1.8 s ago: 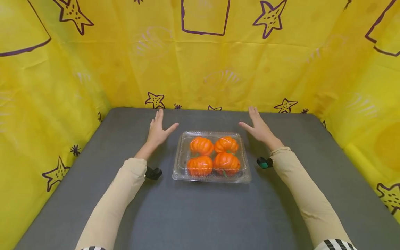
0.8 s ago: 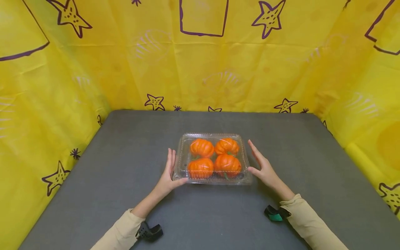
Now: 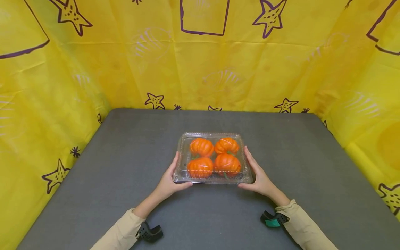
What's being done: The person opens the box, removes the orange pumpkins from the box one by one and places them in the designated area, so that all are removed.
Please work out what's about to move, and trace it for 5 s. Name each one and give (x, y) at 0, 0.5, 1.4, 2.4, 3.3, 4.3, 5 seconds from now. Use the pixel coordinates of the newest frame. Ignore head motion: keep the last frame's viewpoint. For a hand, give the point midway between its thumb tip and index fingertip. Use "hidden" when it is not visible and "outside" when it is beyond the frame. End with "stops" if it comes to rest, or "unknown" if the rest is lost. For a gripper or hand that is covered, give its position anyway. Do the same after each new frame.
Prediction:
right hand: (240, 169) (240, 169) (240, 169) (242, 169) (242, 169) (243, 168) (249, 161)

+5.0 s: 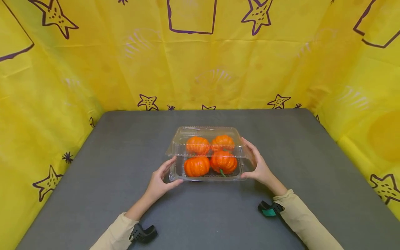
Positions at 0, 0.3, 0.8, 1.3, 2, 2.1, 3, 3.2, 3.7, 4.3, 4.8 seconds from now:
clear plastic clamshell box: (208, 153) (208, 153) (208, 147) (209, 143) (208, 140) (208, 140) (208, 141) (208, 141) (208, 145) stops
right hand: (242, 159) (242, 155) (243, 142) (242, 130) (236, 127) (236, 126) (233, 125) (233, 126) (232, 128) (233, 130) (232, 136)

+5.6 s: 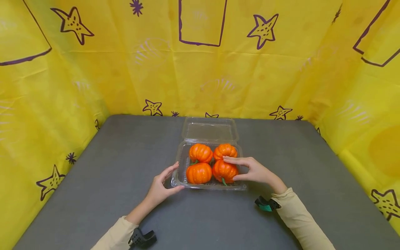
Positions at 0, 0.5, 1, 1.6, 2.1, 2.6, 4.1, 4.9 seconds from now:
small orange pumpkin: (225, 172) (225, 171) (224, 170) (226, 167) (228, 163) (234, 155) (253, 148) (254, 150)
right hand: (227, 172) (226, 175) (225, 173) (230, 169) (234, 165) (241, 156) (258, 150) (260, 149)

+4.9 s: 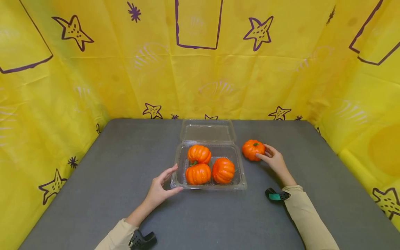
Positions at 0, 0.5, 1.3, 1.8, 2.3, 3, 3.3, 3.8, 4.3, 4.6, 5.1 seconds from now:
small orange pumpkin: (223, 170) (223, 170) (223, 170) (223, 171) (221, 173) (220, 170) (221, 169) (223, 165) (233, 154) (240, 149) (261, 135)
right hand: (260, 150) (264, 144) (230, 162) (224, 174) (224, 173) (224, 171) (224, 170) (227, 167) (237, 157) (247, 149) (268, 137)

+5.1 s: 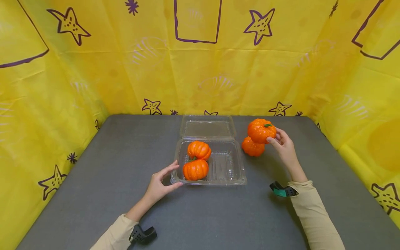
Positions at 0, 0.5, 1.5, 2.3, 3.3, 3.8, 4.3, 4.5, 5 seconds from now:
small orange pumpkin: (261, 131) (270, 131) (278, 141) (277, 147) stops
right hand: (268, 133) (277, 134) (284, 142) (284, 147) (280, 135) (254, 141) (234, 146) (222, 147) (206, 153)

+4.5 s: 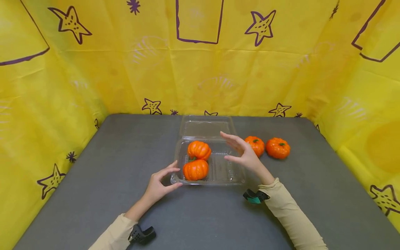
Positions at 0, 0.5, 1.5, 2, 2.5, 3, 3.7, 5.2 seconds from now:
small orange pumpkin: (196, 170) (196, 170) (195, 169) (195, 168) (195, 166) (196, 163) (197, 162) (206, 165)
right hand: (222, 147) (206, 153) (195, 175) (196, 171) (196, 170) (199, 168) (202, 162) (211, 164)

